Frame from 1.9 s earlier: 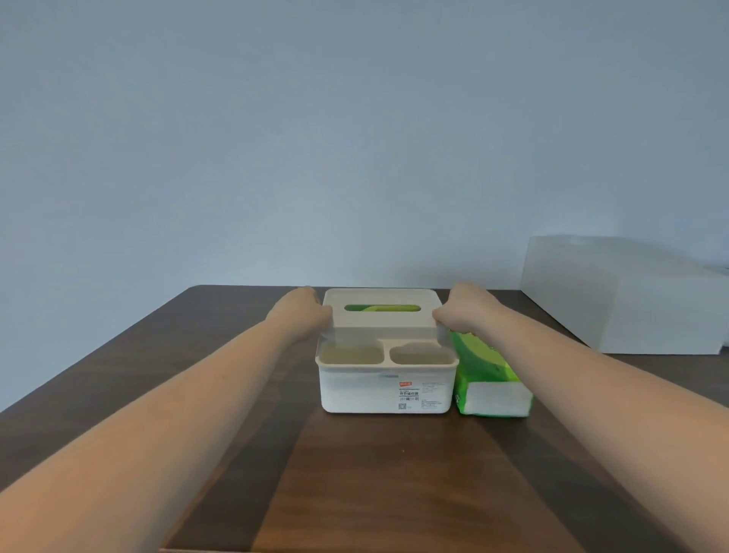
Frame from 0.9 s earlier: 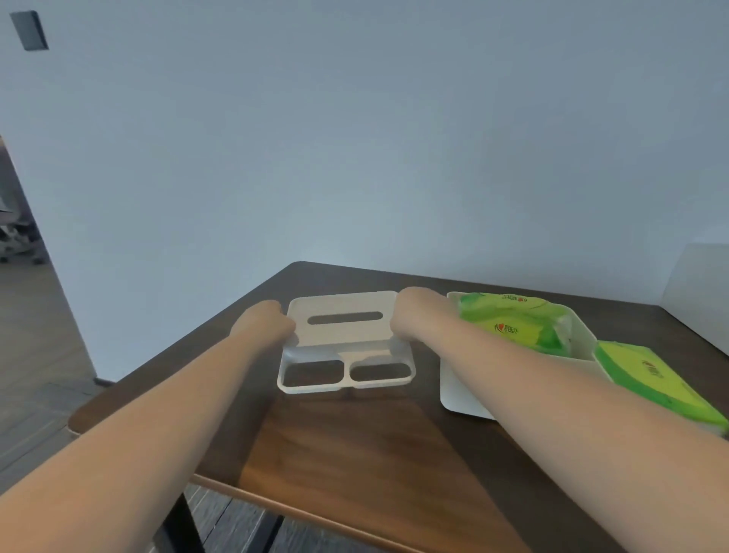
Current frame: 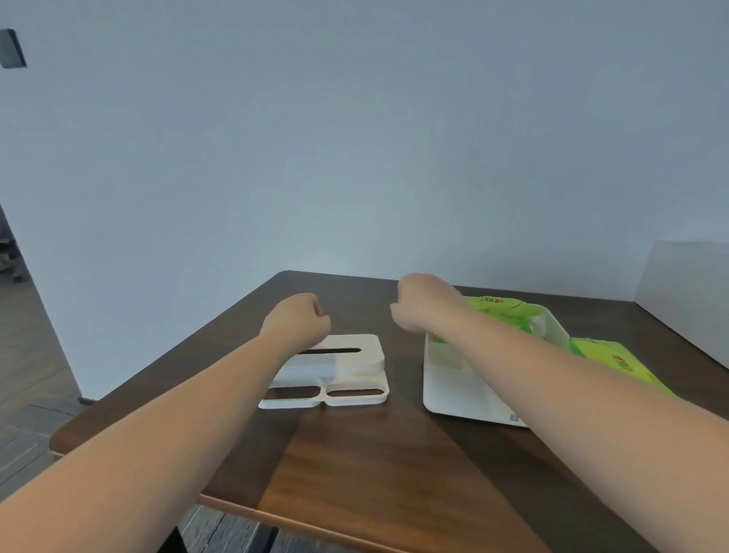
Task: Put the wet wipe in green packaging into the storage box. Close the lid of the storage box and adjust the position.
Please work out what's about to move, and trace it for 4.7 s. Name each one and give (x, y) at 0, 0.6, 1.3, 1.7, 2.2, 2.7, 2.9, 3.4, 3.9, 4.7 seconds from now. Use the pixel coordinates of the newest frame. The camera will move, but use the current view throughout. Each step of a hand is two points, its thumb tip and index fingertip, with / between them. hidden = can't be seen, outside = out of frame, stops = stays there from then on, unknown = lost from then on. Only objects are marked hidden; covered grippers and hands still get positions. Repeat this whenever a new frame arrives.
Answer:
white slotted storage box lid: (326, 369) (326, 369) (326, 369) (326, 369) (326, 369) (326, 369) (326, 369) (326, 369) (320, 372) (354, 319)
flat crumpled green wipe pack: (501, 316) (493, 321) (499, 267) (449, 268) (426, 299) (418, 301) stops
full green wet wipe pack: (621, 367) (621, 367) (632, 397) (616, 299) (519, 299) (499, 324) (505, 324) (498, 322) stops
left hand: (320, 316)/(318, 322) (459, 326)/(454, 298) (442, 252)/(438, 258) (395, 255)/(399, 258) (393, 291)/(395, 293) (392, 293)/(392, 293) (391, 294)/(393, 293) (348, 305)/(352, 306) (291, 330)/(274, 318) (290, 306)/(285, 305)
right hand: (412, 306)/(412, 312) (596, 338)/(596, 320) (555, 375)/(579, 332) (569, 294)/(587, 245) (507, 318)/(476, 263) (490, 345)/(449, 302) (492, 341)/(458, 303) (428, 281)/(423, 287) (356, 346)/(364, 336) (386, 285)/(389, 282)

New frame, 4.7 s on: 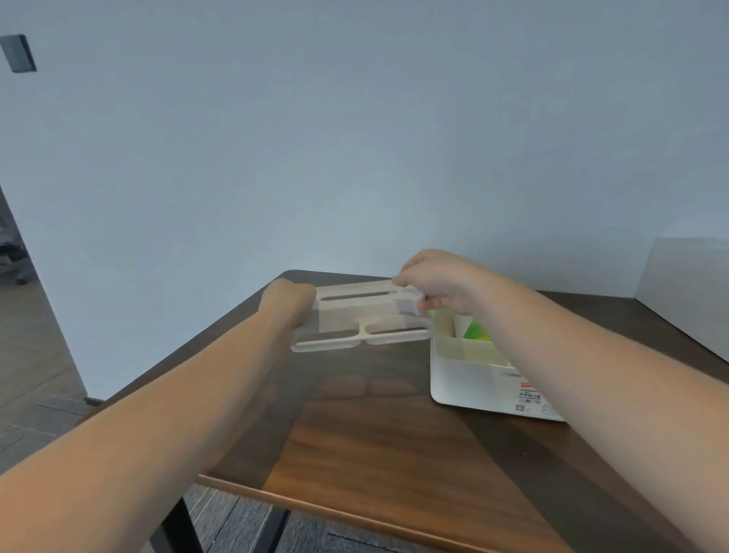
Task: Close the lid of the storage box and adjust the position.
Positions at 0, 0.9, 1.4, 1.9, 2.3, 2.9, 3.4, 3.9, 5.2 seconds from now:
white slotted storage box lid: (361, 315) (495, 327) (492, 329) (488, 330) (488, 328) (488, 322) (489, 323) (490, 323) (610, 283)
white storage box: (490, 374) (490, 374) (490, 374) (490, 374) (490, 374) (490, 374) (490, 374) (500, 375) (619, 315)
full green wet wipe pack: (476, 331) (476, 331) (476, 331) (476, 331) (476, 331) (476, 331) (476, 331) (512, 311) (624, 267)
left hand: (301, 301)/(297, 300) (449, 299)/(452, 302) (441, 303)/(443, 311) (441, 305)/(446, 312) (448, 299)/(442, 298) (446, 338)/(433, 356) (460, 341)/(462, 362) (476, 383)/(465, 337) (600, 315)/(579, 293)
right hand: (395, 280)/(397, 278) (548, 312)/(547, 302) (551, 322)/(557, 327) (550, 321)/(546, 327) (554, 312)/(564, 336) (565, 354)/(559, 366) (567, 354)/(557, 370) (550, 399)/(546, 363) (668, 321)/(681, 316)

